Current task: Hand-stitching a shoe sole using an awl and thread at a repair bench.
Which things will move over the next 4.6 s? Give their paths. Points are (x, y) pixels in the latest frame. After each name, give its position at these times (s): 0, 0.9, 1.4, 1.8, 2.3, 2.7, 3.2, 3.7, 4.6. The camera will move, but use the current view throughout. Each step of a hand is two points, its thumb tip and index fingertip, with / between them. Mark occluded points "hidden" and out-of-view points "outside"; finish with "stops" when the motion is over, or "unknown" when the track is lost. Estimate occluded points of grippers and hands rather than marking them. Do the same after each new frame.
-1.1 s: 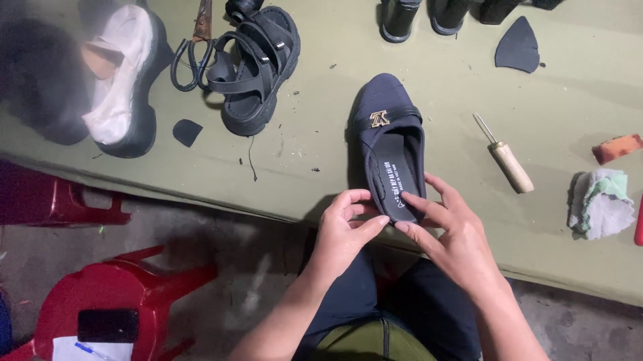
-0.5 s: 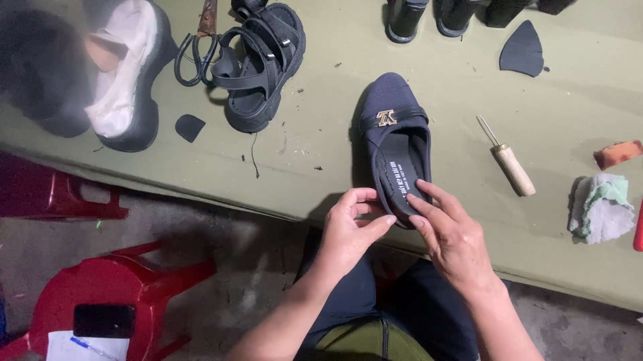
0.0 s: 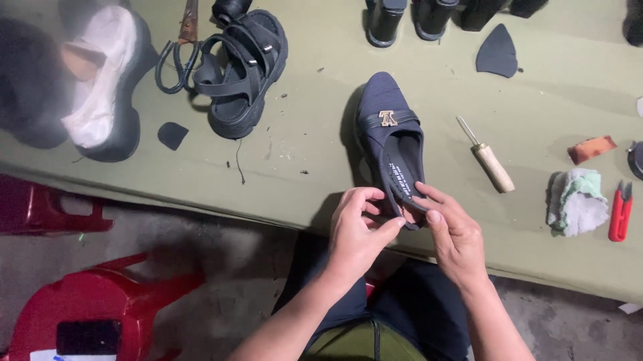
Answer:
navy slip-on shoe with gold buckle: (392, 148) (376, 149) (315, 101) (298, 96) (291, 102) stops
left hand: (401, 223)/(382, 197) (370, 208)/(355, 191) (298, 161)/(286, 140) (276, 141)/(267, 126) (296, 161)/(269, 133) (410, 217)/(396, 196) (401, 213)/(375, 180) (413, 213)/(391, 179) (368, 187)/(380, 181)
right hand: (431, 209)/(414, 198) (392, 212)/(381, 202) (323, 165)/(319, 151) (307, 146)/(312, 130) (485, 164)/(475, 145) (611, 118)/(608, 100) (539, 80)/(543, 66) (428, 20)/outside (361, 3)/outside

